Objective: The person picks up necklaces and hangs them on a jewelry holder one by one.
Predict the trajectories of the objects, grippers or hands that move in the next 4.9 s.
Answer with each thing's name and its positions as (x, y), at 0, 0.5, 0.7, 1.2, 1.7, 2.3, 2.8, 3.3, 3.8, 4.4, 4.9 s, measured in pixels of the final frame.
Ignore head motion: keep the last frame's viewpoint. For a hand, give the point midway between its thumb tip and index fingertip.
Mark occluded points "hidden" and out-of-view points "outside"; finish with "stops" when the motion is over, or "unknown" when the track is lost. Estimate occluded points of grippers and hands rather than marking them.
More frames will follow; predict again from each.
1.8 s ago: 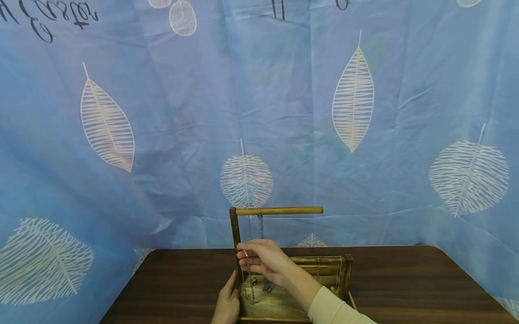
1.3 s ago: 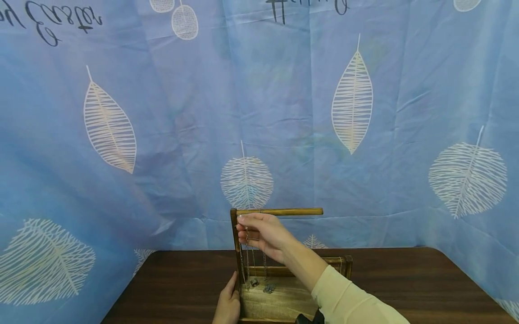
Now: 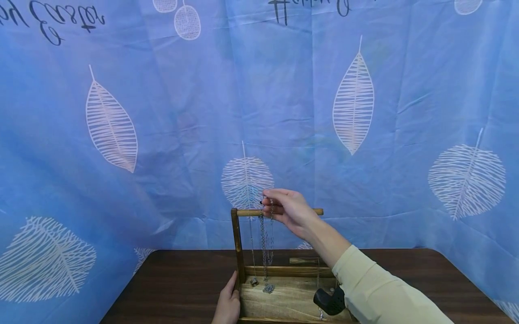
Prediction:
silver chain with black bead: (270, 229) (294, 226) (305, 224) (324, 224) (334, 222) (321, 223) (313, 223) (303, 224) (288, 229) (288, 240) (283, 243)
right hand: (268, 193) (294, 189) (306, 188) (327, 186) (335, 186) (324, 188) (314, 190) (301, 191) (285, 195) (285, 209) (285, 229)

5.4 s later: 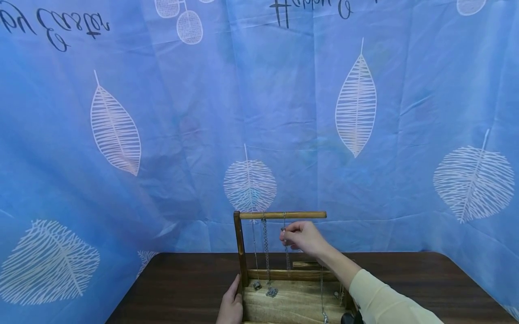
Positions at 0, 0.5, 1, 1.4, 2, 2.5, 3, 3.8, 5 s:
right hand: (287, 235) (289, 236) (294, 232) (272, 256) (264, 294) (268, 296) (271, 297) (272, 302) (271, 303)

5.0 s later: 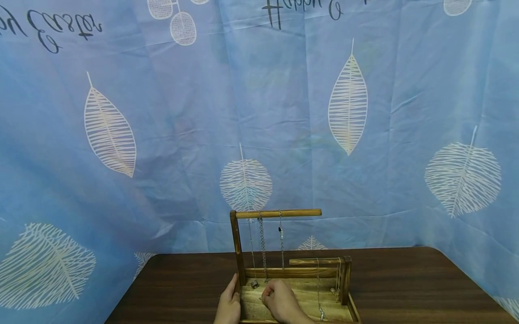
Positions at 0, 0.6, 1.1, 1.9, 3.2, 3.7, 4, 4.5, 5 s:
thin silver necklace with small charms: hidden hidden hidden (256, 305) (263, 262) (264, 252) (265, 245) (268, 243) (266, 253)
right hand: (268, 301) (267, 295) (265, 295) (255, 283) (253, 242) (258, 221) (260, 222) (262, 220) (261, 229)

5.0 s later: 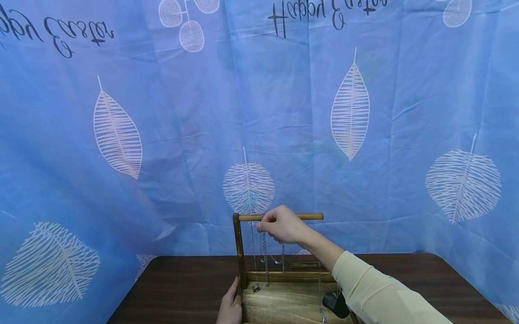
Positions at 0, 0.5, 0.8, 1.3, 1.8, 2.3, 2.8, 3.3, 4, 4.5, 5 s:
thin silver necklace with small charms: (269, 255) (270, 255) (271, 251) (271, 245) (277, 245) (289, 245) (300, 243) (320, 241) (336, 238) (333, 239) (321, 239)
right hand: (264, 231) (264, 226) (263, 220) (262, 214) (270, 212) (282, 211) (293, 209) (313, 206) (330, 201) (329, 199) (318, 202)

